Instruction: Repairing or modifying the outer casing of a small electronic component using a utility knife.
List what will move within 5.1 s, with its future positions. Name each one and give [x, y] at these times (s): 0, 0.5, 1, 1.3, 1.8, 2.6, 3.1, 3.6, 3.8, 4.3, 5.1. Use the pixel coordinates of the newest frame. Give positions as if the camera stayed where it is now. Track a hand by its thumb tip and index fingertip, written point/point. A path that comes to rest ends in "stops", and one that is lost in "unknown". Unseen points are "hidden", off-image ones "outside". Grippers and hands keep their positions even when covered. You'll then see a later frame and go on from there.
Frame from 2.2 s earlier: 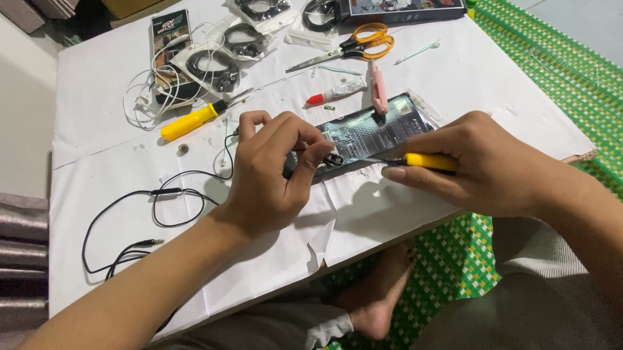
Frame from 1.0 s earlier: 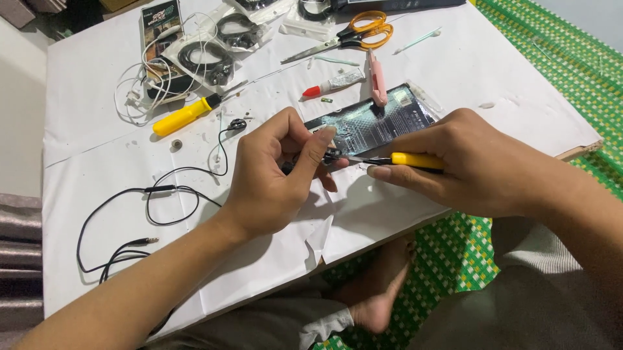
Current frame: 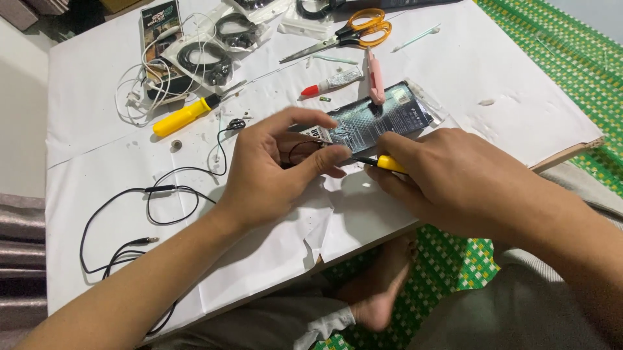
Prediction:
yellow and black utility knife: [394, 164] [408, 144] [412, 146] [408, 150] [407, 153] [405, 151] [403, 141] [402, 140] [406, 139] [408, 136] [397, 152]
left hand: [343, 164]/[337, 127] [325, 138]/[327, 134] [322, 153]/[333, 112] [323, 156]/[336, 138] [326, 160]/[337, 141] [319, 161]/[335, 141] [325, 158]/[334, 137] [325, 157]/[329, 140] [327, 158]/[328, 139] [331, 156]/[333, 136] [312, 158]/[329, 143]
right hand: [387, 179]/[402, 174] [428, 171]/[405, 141] [423, 171]/[401, 142] [418, 173]/[400, 144] [414, 178]/[405, 158] [405, 172]/[416, 179] [414, 163]/[414, 144] [395, 156]/[401, 153] [396, 154]/[399, 152] [399, 150]/[404, 144] [394, 161]/[410, 157]

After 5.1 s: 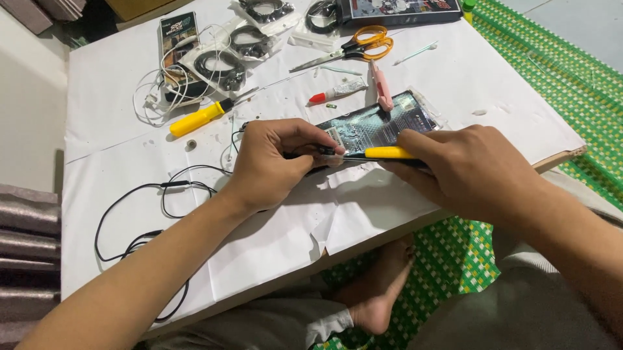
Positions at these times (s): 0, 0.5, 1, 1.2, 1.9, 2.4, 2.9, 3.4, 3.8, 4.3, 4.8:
yellow and black utility knife: [397, 155] [426, 116] [441, 111] [413, 106] [415, 97] [407, 95] [396, 114] [381, 116] [360, 130] [366, 139] [367, 174]
black wired earbud: [327, 151] [329, 140] [328, 147] [339, 151] [358, 144] [354, 136] [320, 121] [311, 114] [303, 105] [307, 100] [276, 106]
left hand: [319, 160]/[334, 145] [337, 160]/[340, 131] [348, 166]/[327, 142] [361, 166]/[335, 148] [350, 147]/[338, 153] [353, 152]/[347, 165] [318, 132]/[327, 149] [308, 130]/[316, 149] [296, 121]/[308, 138] [295, 127]/[304, 127] [280, 123]/[281, 136]
right hand: [395, 163]/[409, 159] [425, 131]/[430, 135] [428, 138]/[421, 140] [376, 162]/[384, 143] [364, 154]/[391, 136] [363, 148]/[384, 131] [385, 117]/[377, 114] [379, 121]/[358, 94] [357, 146]/[340, 102] [362, 149]/[347, 158] [366, 182]/[344, 187]

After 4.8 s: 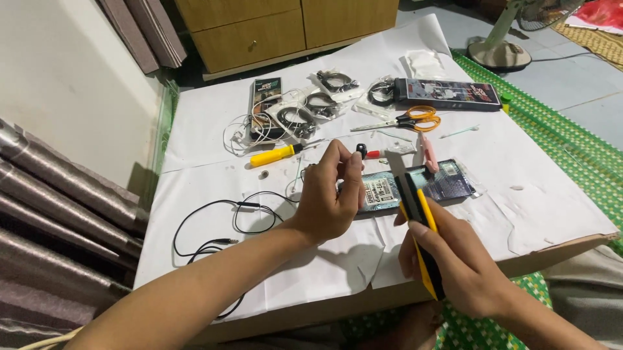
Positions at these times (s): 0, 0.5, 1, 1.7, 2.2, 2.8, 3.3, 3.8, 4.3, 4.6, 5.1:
yellow and black utility knife: [419, 216] [403, 215] [398, 214] [387, 213] [389, 215] [386, 212] [388, 215] [383, 213] stops
black wired earbud: [361, 150] [365, 154] [366, 153] [361, 158] [357, 163] [359, 163] [356, 164] [359, 166] [355, 165] stops
left hand: [363, 162]/[358, 172] [367, 167]/[357, 176] [367, 165]/[362, 174] [357, 154]/[354, 180] [355, 157]/[354, 180] [355, 154]/[354, 185] [351, 153]/[353, 183] [355, 155]/[350, 187] [345, 153]/[349, 187] stops
right hand: [418, 222]/[395, 224] [406, 223]/[384, 230] [396, 225]/[377, 228] [384, 233]/[383, 237] [386, 224]/[382, 251] [382, 227]/[382, 239] [384, 225]/[383, 252] [378, 231]/[384, 241] [376, 228]/[387, 237] [381, 219]/[377, 240] [384, 219]/[373, 239]

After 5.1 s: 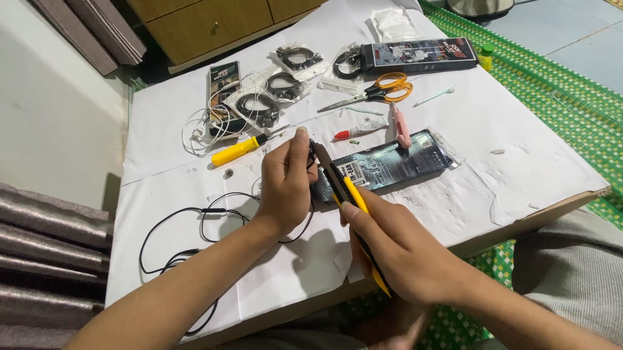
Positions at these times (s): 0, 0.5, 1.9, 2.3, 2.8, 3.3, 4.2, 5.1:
yellow and black utility knife: [350, 199] [349, 195] [344, 193] [345, 187] [345, 189] [341, 192] [341, 190] [334, 181]
left hand: [301, 135]/[309, 175] [305, 138]/[315, 180] [301, 142]/[315, 168] [308, 142]/[315, 170] [308, 143]/[313, 175] [307, 144]/[314, 172] [296, 138]/[313, 167] [287, 134]/[313, 153]
right hand: [350, 210]/[343, 233] [344, 215]/[356, 225] [343, 196]/[342, 225] [341, 208]/[350, 206] [342, 210]/[363, 193] [337, 216]/[360, 204] [342, 211]/[360, 196] [337, 193]/[357, 182]

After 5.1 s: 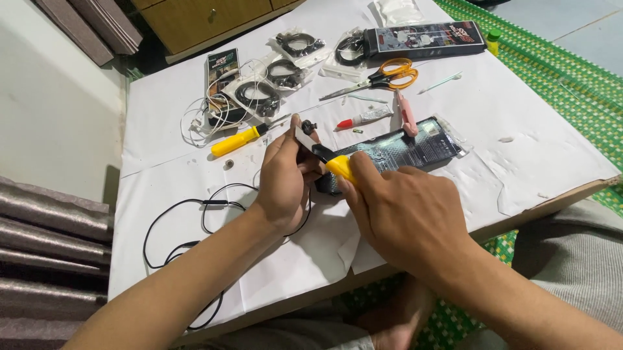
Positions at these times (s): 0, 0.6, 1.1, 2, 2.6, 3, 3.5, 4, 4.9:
yellow and black utility knife: [340, 168] [336, 168] [340, 161] [350, 160] [363, 164] [405, 151] [386, 110] [392, 124] [393, 137]
black wired earbud: [309, 126] [303, 130] [301, 125] [309, 129] [322, 132] [325, 133] [344, 149] [357, 150] [358, 144]
left hand: [291, 120]/[318, 140] [286, 127]/[311, 154] [285, 123]/[307, 153] [293, 126]/[315, 154] [309, 128]/[324, 156] [314, 129]/[316, 165] [339, 149]/[343, 181] [343, 145]/[342, 174] [349, 145]/[353, 176]
right hand: [343, 180]/[363, 169] [338, 180]/[365, 175] [345, 174]/[364, 171] [363, 165]/[372, 202] [374, 164]/[383, 205] [412, 125]/[389, 165] [362, 159]/[366, 132] [366, 168]/[373, 145] [369, 167]/[367, 158]

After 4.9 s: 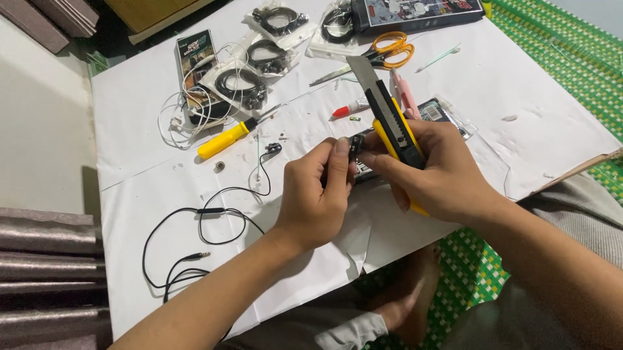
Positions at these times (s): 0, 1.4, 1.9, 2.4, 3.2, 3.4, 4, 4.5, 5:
yellow and black utility knife: [393, 131] [388, 131] [379, 140] [379, 145] [386, 140] [395, 160] [384, 216] [380, 215] [379, 219]
black wired earbud: [356, 143] [364, 140] [364, 155] [360, 159] [341, 133] [336, 131] [339, 130] [346, 134] [350, 149]
left hand: [348, 146]/[354, 178] [358, 151]/[364, 165] [352, 166]/[359, 173] [355, 157]/[364, 165] [330, 132]/[331, 167] [326, 132]/[327, 164] [331, 133]/[331, 162] [343, 136]/[337, 163] [349, 142]/[355, 155]
right hand: [369, 165]/[366, 155] [375, 162]/[376, 159] [375, 167]/[368, 156] [377, 169]/[365, 157] [388, 138]/[368, 138] [395, 145]/[380, 156] [368, 188]/[342, 179] [365, 191]/[345, 184] [364, 194]/[344, 184]

